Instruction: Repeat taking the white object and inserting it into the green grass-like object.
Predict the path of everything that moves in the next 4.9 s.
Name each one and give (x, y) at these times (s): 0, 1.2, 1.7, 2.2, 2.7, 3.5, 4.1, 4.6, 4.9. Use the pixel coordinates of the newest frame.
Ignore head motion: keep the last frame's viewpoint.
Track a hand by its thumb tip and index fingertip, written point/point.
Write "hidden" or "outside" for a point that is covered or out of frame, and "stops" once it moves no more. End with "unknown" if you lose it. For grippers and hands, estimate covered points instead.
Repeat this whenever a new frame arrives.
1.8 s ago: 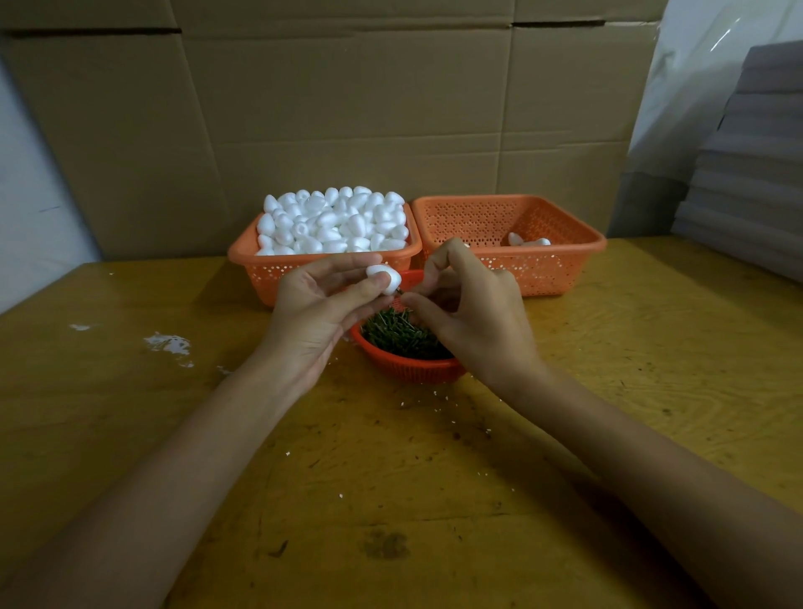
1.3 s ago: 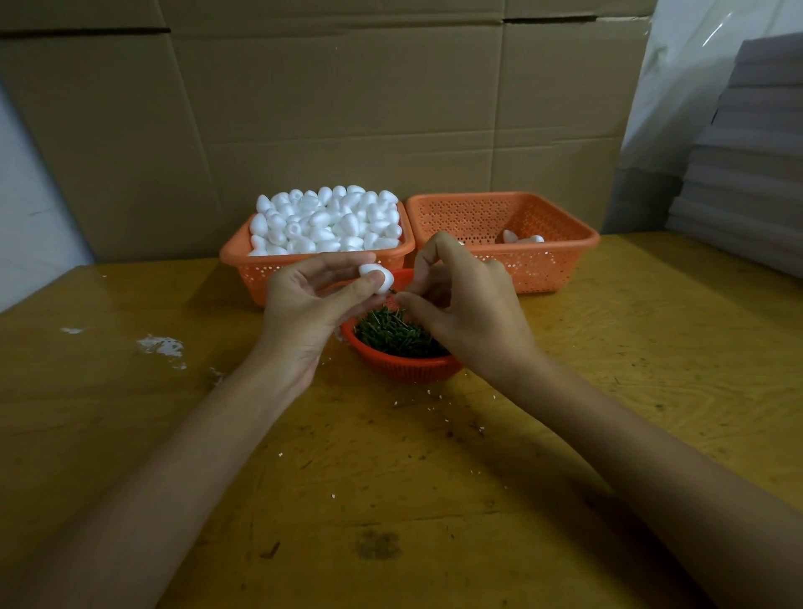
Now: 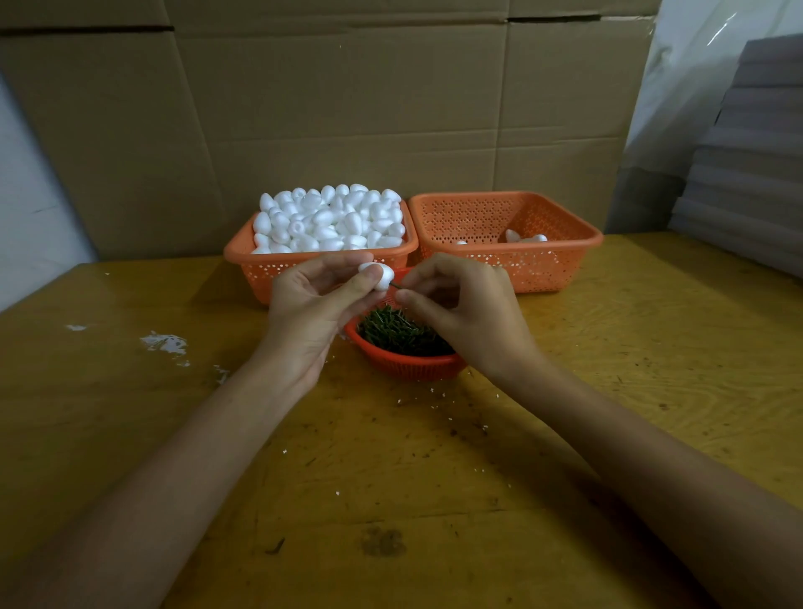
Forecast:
white foam egg: (378, 275) (387, 279) (386, 282) (391, 284) (393, 275) (554, 220) hidden hidden hidden
small green stem: (397, 288) (396, 298) hidden hidden hidden (555, 233) hidden hidden hidden
left hand: (377, 275)/(373, 259) (391, 280)/(375, 245) (386, 292)/(381, 262) (392, 294)/(387, 234) (398, 282)/(380, 227) (372, 272)/(376, 264) (374, 273)/(378, 266) (372, 276)/(377, 274) (360, 274)/(363, 270)
right hand: (400, 295)/(409, 284) (398, 299)/(404, 306) (397, 299)/(400, 303) (399, 297)/(395, 297) (395, 298)/(391, 301) (554, 233)/(546, 248) (558, 226)/(551, 240) (400, 328)/(403, 334) (400, 328)/(394, 328)

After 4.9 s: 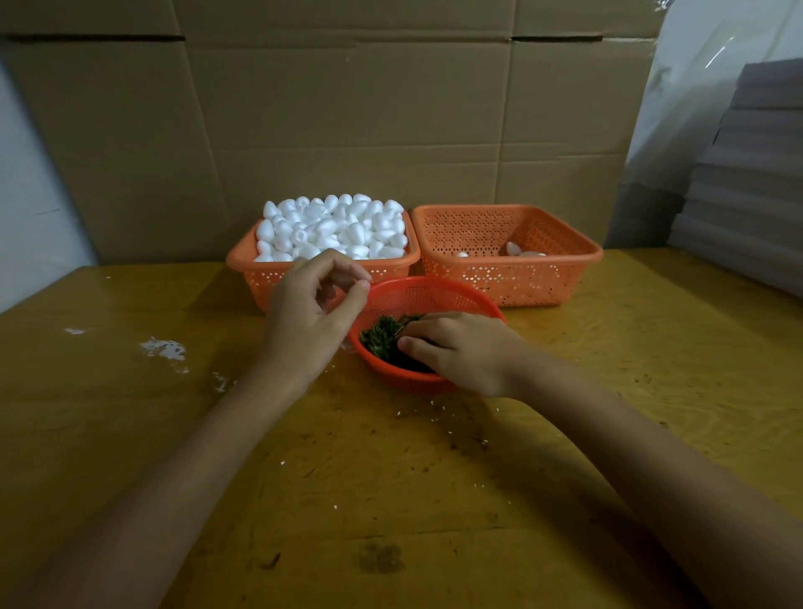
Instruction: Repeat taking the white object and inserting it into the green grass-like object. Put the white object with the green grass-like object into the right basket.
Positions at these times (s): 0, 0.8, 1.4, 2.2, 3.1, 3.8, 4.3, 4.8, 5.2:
white foam egg: hidden hidden hidden (316, 234) (408, 286) (403, 276) (404, 292) (401, 281) (396, 277)
left hand: (362, 284)/(365, 281) (342, 244)/(330, 234) (334, 248)/(309, 241) (340, 251)/(340, 242) (406, 292)/(411, 274) (404, 293)/(404, 264) (408, 309)/(402, 272) (404, 301)/(401, 270) (398, 295)/(393, 266)
right hand: (401, 339)/(394, 339) (401, 342)/(395, 340) (403, 342)/(396, 341) (401, 340)/(395, 338) (408, 352)/(400, 347) (424, 319)/(414, 303) (425, 280)/(426, 294) (416, 310)/(421, 324) (413, 324)/(415, 333)

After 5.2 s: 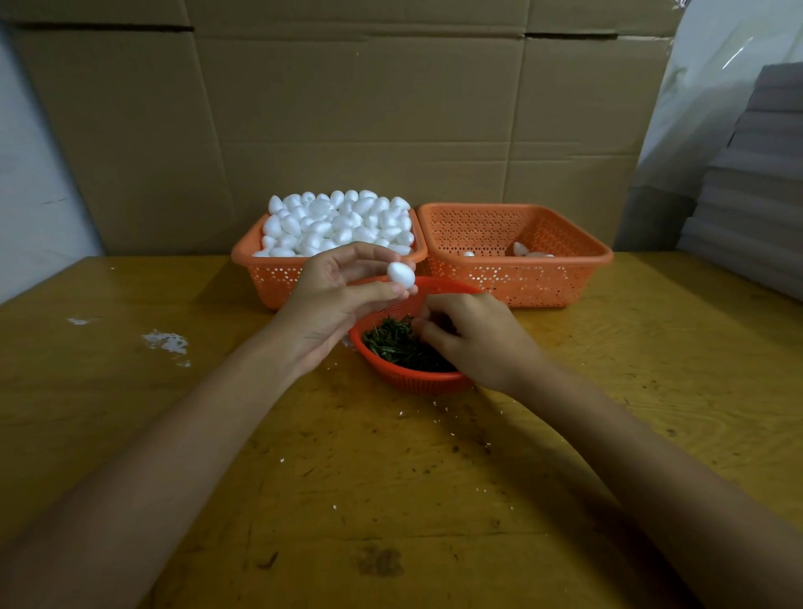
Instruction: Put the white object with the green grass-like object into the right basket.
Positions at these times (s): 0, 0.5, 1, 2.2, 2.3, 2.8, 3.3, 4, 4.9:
white foam egg: (401, 275) (406, 284) (410, 292) (411, 288) (409, 285) (408, 287) (408, 289) (412, 298) (409, 284)
left hand: (404, 293)/(399, 264) (405, 308)/(411, 275) (413, 313)/(417, 279) (410, 310)/(414, 273) (410, 309)/(413, 271) (410, 310)/(412, 271) (409, 314)/(415, 279) (412, 320)/(420, 285) (415, 298)/(416, 273)
right hand: (418, 323)/(420, 332) (417, 326)/(422, 333) (408, 349)/(406, 342) (417, 340)/(404, 338) (419, 333)/(406, 331) (430, 314)/(421, 305) stops

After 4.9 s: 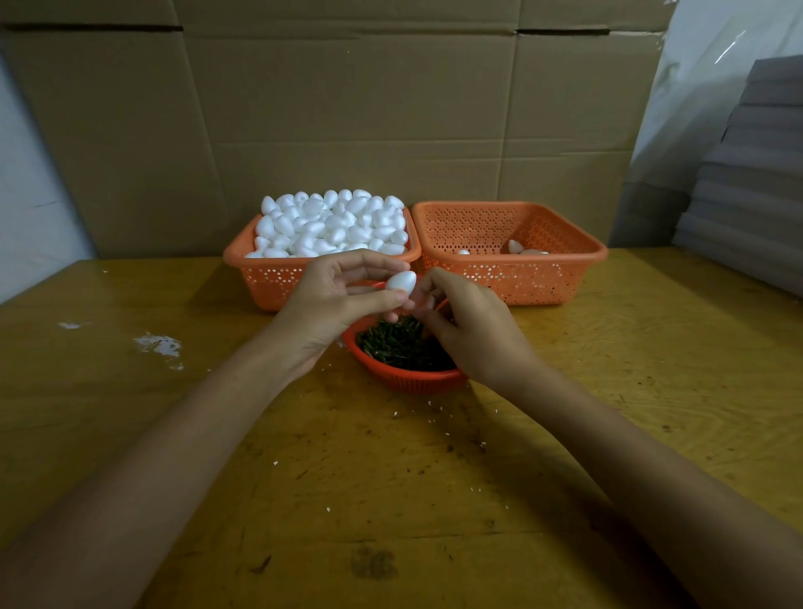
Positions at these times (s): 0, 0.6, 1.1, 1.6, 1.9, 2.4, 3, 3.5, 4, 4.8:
small green stem: hidden hidden (424, 311) (419, 302) (416, 298) (416, 301) (414, 303) (409, 288) (412, 292) (442, 263)
left hand: (408, 297)/(409, 272) (391, 281)/(403, 267) (387, 274)/(398, 263) (390, 273)/(394, 265) (395, 274)/(399, 270) (401, 283)/(403, 276) (403, 288)/(405, 278) (391, 271)/(393, 263) (396, 275)/(399, 266) (397, 282)/(400, 265)
right hand: (418, 311)/(416, 306) (427, 312)/(426, 302) (412, 322)/(434, 308) (423, 317)/(428, 290) (419, 315)/(436, 282) (418, 315)/(436, 285) (414, 314)/(434, 280) (407, 294)/(420, 305) (415, 294)/(423, 318) (410, 298)/(418, 320)

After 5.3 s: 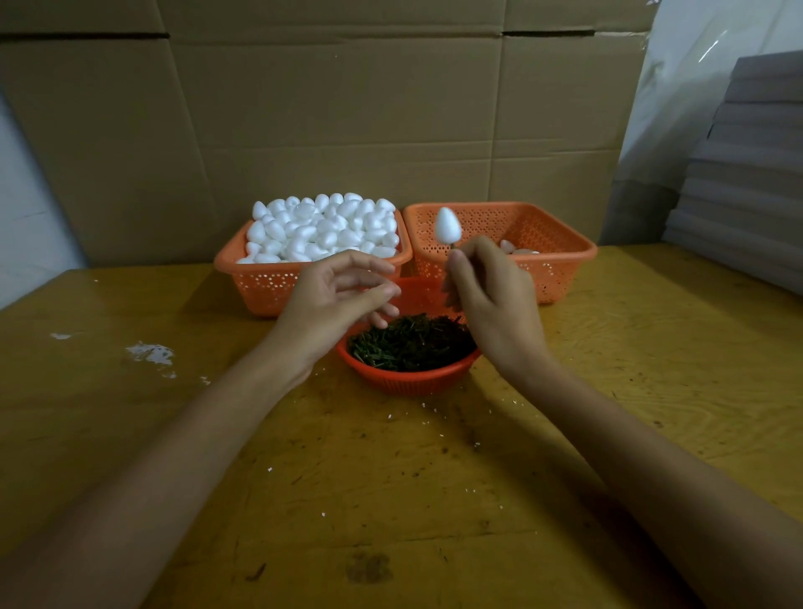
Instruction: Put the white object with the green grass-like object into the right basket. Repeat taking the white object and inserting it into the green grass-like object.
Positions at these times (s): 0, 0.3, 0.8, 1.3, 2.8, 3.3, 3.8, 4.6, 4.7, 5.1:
white foam egg: (448, 226) (519, 228) (536, 235) hidden hidden hidden hidden hidden hidden hidden
white foam egg: hidden hidden hidden hidden hidden hidden hidden (293, 218) (305, 220) (319, 287)
small green stem: (452, 246) (520, 240) (537, 244) hidden hidden hidden hidden hidden hidden hidden
left hand: (392, 292)/(391, 274) (402, 304)/(402, 294) (399, 299)/(403, 294) (396, 297)/(400, 293) (337, 250)/(329, 268) (339, 239)/(326, 257) (340, 244)/(323, 233) (314, 243)/(317, 224) (310, 223)/(312, 206) (311, 289)/(314, 275)
right hand: (456, 254)/(451, 275) (523, 242)/(509, 267) (540, 242)/(523, 261) (525, 219)/(509, 244) (401, 334)/(400, 342) stops

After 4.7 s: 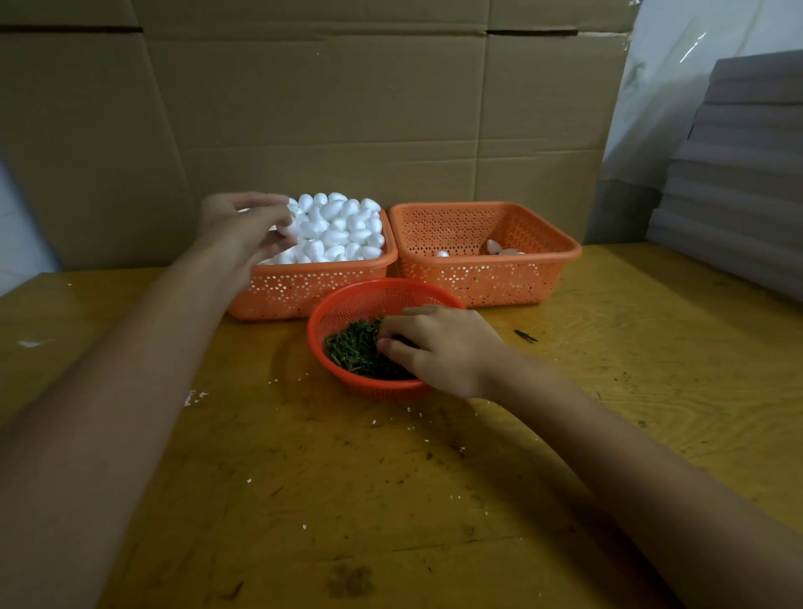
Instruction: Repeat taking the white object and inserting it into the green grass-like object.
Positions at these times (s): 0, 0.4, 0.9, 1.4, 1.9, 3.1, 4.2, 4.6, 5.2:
white foam egg: (286, 221) (299, 291) (288, 289) (291, 299) (283, 300) (276, 313) (291, 319) (300, 322) (310, 316)
small green stem: (526, 337) (526, 337) (526, 337) hidden hidden (398, 311) (395, 321) stops
round red colander of green stems: (389, 337) (389, 337) (367, 334) (375, 342) stops
left hand: (292, 224)/(293, 207) (291, 293)/(294, 279) (277, 297)/(277, 269) (280, 305)/(287, 277) (276, 306)/(284, 281) (275, 327)/(269, 304) (291, 331)/(295, 314) (293, 334)/(306, 307) (305, 330)/(308, 301)
right hand: (383, 336)/(384, 344) (382, 334)/(382, 342) (377, 305)/(387, 326) (493, 283)/(497, 253) (513, 324)/(514, 290) (410, 312)/(395, 305) (412, 318)/(392, 314) (411, 317)/(391, 314) (400, 317)/(384, 309)

